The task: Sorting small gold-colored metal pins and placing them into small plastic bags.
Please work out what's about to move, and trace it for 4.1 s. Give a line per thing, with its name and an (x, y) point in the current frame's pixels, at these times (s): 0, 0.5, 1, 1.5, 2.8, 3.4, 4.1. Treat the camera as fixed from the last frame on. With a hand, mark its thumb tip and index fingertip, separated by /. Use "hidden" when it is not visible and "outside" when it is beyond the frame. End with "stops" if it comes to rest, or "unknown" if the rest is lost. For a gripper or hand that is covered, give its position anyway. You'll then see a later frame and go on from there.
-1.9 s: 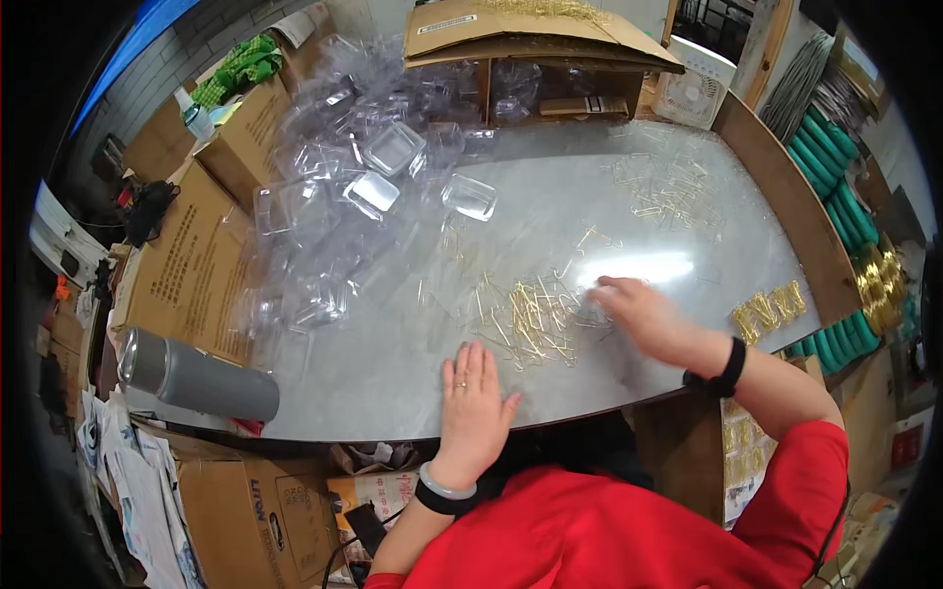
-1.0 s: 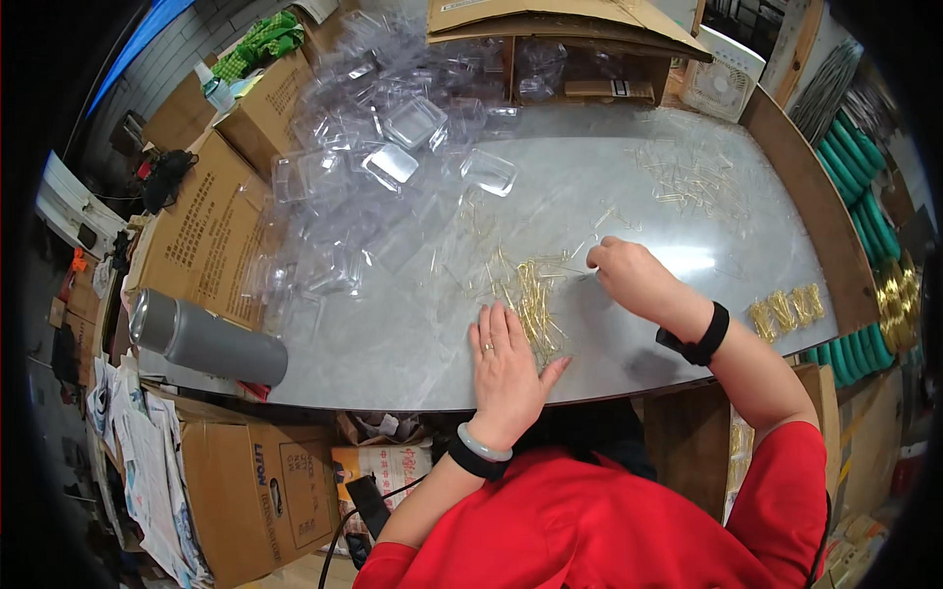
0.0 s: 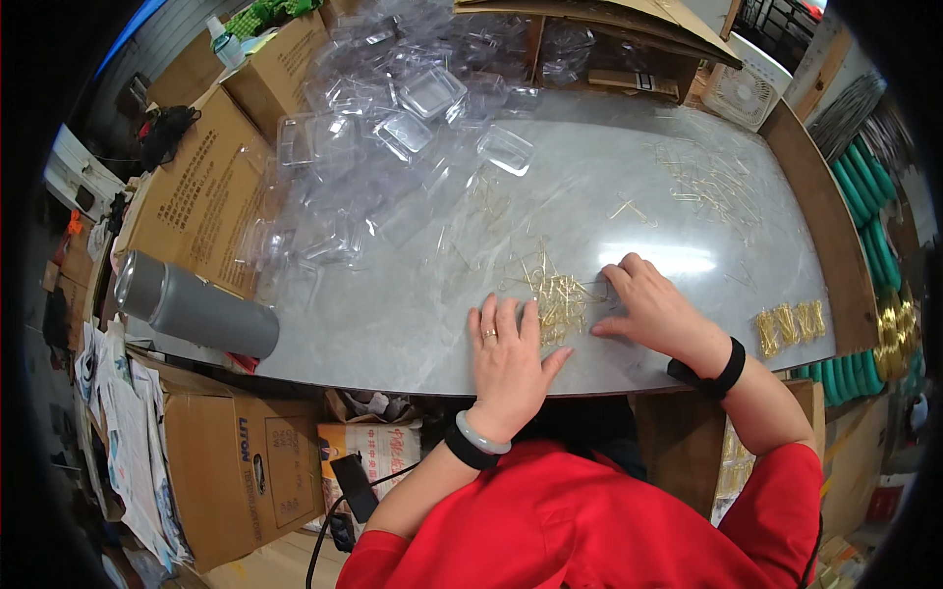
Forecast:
bunch of gold metal pins: (557, 305) (552, 326) (533, 343) (568, 336) (570, 340) (574, 348) (525, 353)
left hand: (558, 348)/(536, 306) (546, 356)/(537, 319) (540, 359)/(501, 298) (564, 372)/(547, 307) (560, 362)/(557, 322) (565, 372)/(571, 321) (514, 378)/(499, 321)
right hand: (601, 331)/(609, 274) (575, 357)/(556, 297) (563, 357)/(523, 321) (610, 346)/(606, 327) (601, 357)/(599, 315) (585, 359)/(587, 321) (551, 373)/(542, 338)

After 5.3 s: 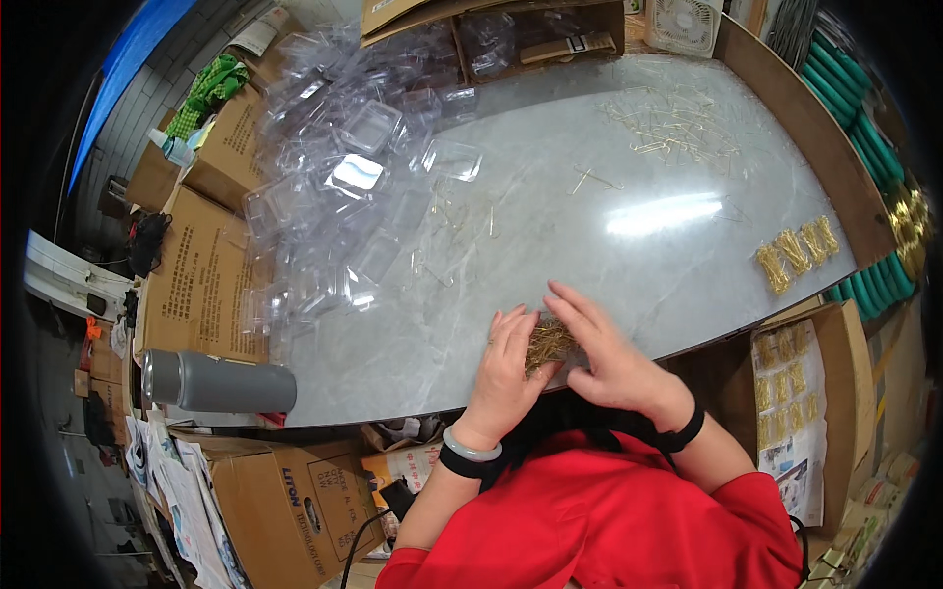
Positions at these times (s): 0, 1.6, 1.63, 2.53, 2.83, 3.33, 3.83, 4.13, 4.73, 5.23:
bunch of gold metal pins: (548, 340) (543, 333) (544, 332) (550, 322) (553, 324) (544, 320) (560, 331) (551, 335) (543, 325) (538, 321)
left hand: (552, 361)/(534, 312) (535, 370)/(510, 308) (535, 375)/(507, 311) (538, 350)/(522, 300) (545, 353)/(526, 302) (541, 341)/(522, 292) (555, 353)/(543, 315) (545, 351)/(536, 310) (536, 340)/(529, 290) (540, 336)/(524, 288)
right hand: (571, 361)/(549, 300) (553, 396)/(542, 372) (555, 395)/(543, 372) (573, 359)/(565, 295) (595, 345)/(595, 316) (578, 356)/(562, 318) (578, 347)/(569, 297) (562, 347)/(548, 293) (567, 330)/(561, 288) (577, 309)/(571, 285)

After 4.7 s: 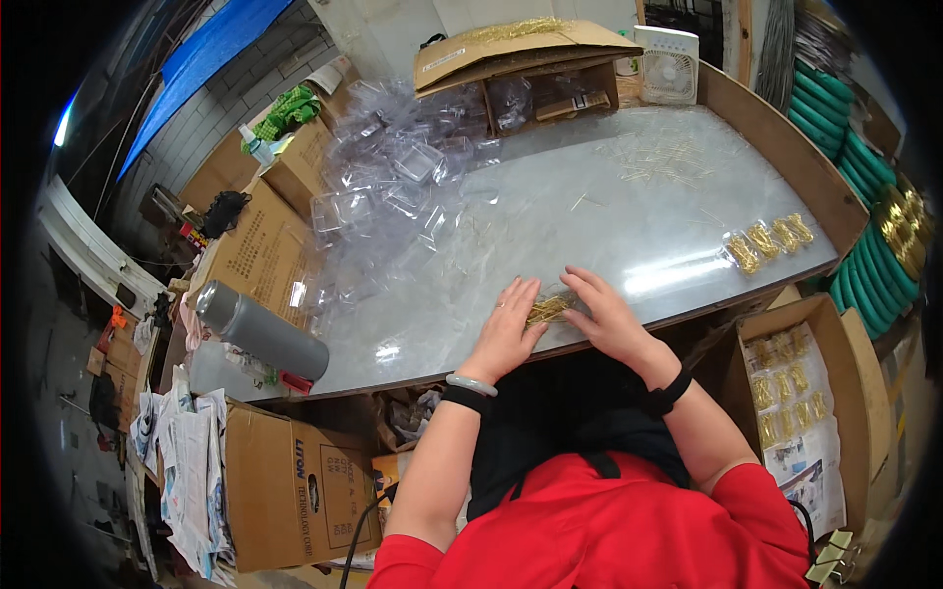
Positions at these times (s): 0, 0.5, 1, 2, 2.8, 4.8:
bunch of gold metal pins: (548, 309) (545, 308) (545, 317) (528, 325) (528, 318) (554, 322)
left hand: (543, 326)/(538, 281) (547, 323)/(534, 282) (546, 335)/(537, 297) (520, 360)/(495, 322) (510, 350)/(499, 344) (552, 344)/(543, 292)
right hand: (568, 312)/(562, 275) (577, 296)/(571, 276) (568, 304)/(564, 298) (547, 342)/(536, 305) (546, 345)/(535, 302) (572, 339)/(552, 300)

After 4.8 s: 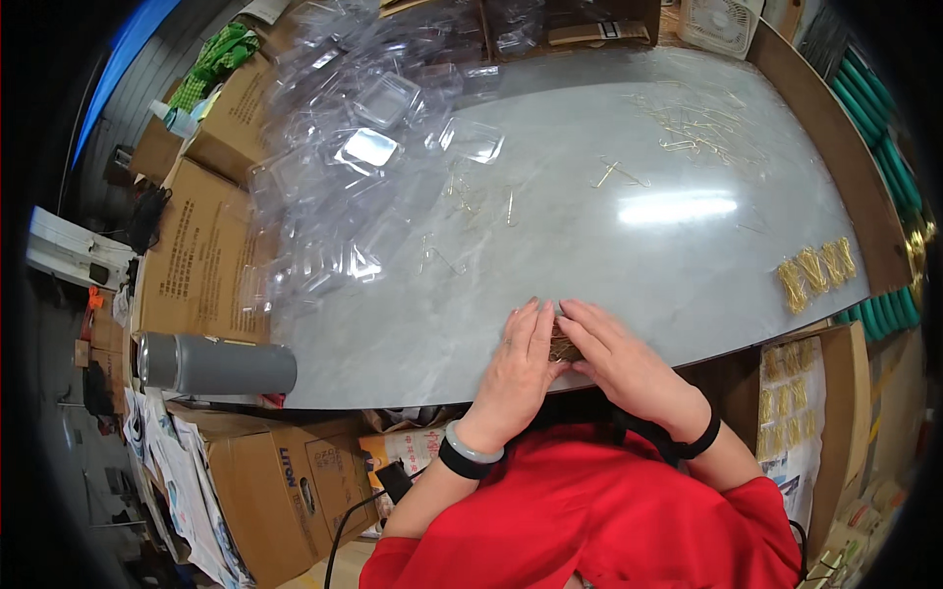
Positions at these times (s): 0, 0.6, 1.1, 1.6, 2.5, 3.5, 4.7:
clear plastic blister tray: (305, 324) (305, 324) (305, 324) (305, 324) (305, 324) (467, 387) (539, 336)
left hand: (556, 362)/(550, 305) (544, 366)/(545, 319) (550, 362)/(547, 305) (532, 362)/(520, 337) (563, 352)/(564, 308) (464, 381)/(462, 389) (532, 357)/(508, 310)
right hand: (582, 365)/(563, 319) (589, 355)/(563, 321) (587, 357)/(559, 317) (580, 368)/(554, 311) (598, 360)/(575, 325) (606, 340)/(581, 314) (573, 335)/(554, 316)

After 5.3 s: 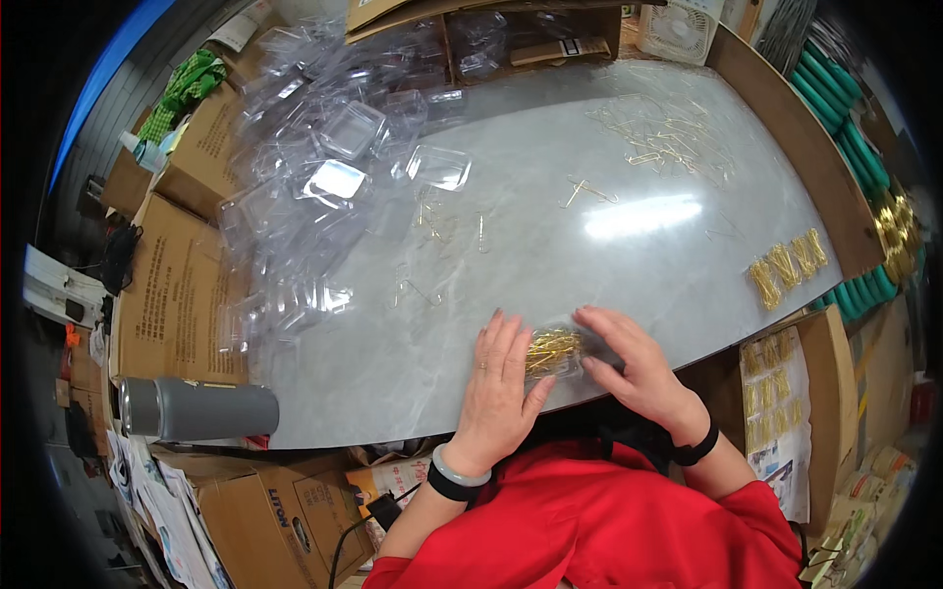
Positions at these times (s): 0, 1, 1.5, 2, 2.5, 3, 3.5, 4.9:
bunch of gold metal pins: (550, 350) (551, 356) (549, 359) (545, 356) (540, 361) (546, 362) (549, 360) (558, 368)
clear plastic blister tray: (551, 352) (551, 353) (549, 357) (547, 355) (544, 358) (549, 359) (551, 359) (556, 370)
left hand: (546, 376)/(527, 326) (552, 380)/(533, 334) (550, 381)/(531, 337) (551, 384)/(528, 335) (550, 385)/(525, 337) (553, 383)/(531, 339) (552, 384)/(533, 340) (568, 398)/(542, 353)
right hand: (591, 362)/(581, 314) (588, 357)/(582, 329) (581, 370)/(577, 354) (574, 365)/(575, 340) (557, 378)/(558, 353) (583, 343)/(583, 318) (567, 357)/(565, 332) (593, 357)/(588, 345)

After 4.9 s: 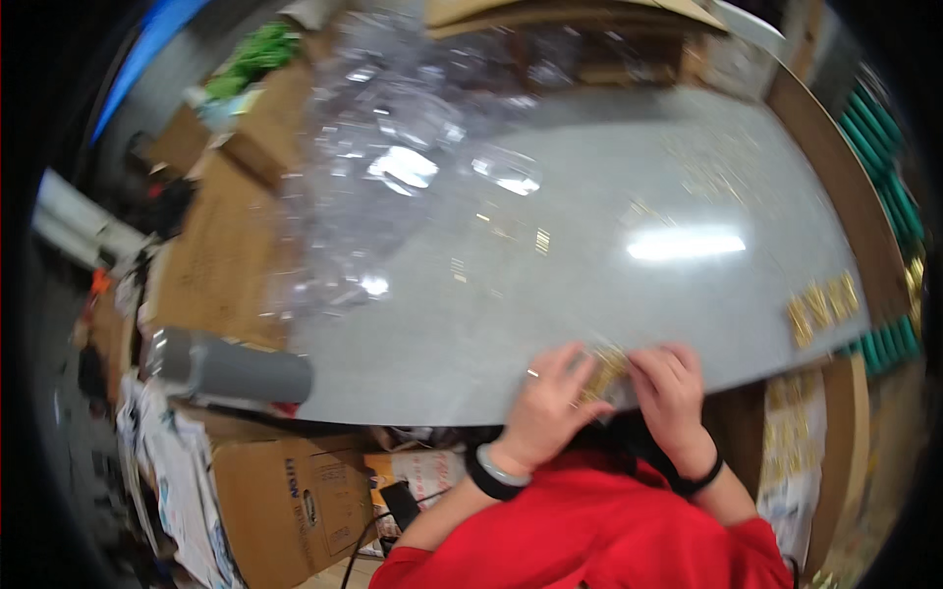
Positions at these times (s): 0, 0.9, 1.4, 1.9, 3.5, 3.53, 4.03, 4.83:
bunch of gold metal pins: (601, 375) (613, 349) (624, 332) (619, 342) (600, 361) (600, 361) (584, 363) (574, 359)
clear plastic blister tray: (603, 375) (611, 346) (621, 329) (615, 337) (601, 359) (600, 360) (586, 362) (576, 358)
left hand: (605, 406)/(589, 358) (618, 376)/(600, 335) (629, 374)/(619, 340) (627, 375)/(614, 344) (589, 389)/(588, 355) (589, 389)/(589, 355) (585, 380)/(586, 350) (574, 381)/(561, 341)
right hand: (636, 370)/(634, 357) (629, 325)/(623, 302) (631, 293)/(627, 283) (627, 306)/(628, 292) (624, 370)/(633, 359) (626, 372)/(635, 361) (612, 364)/(626, 356) (595, 355)/(604, 350)

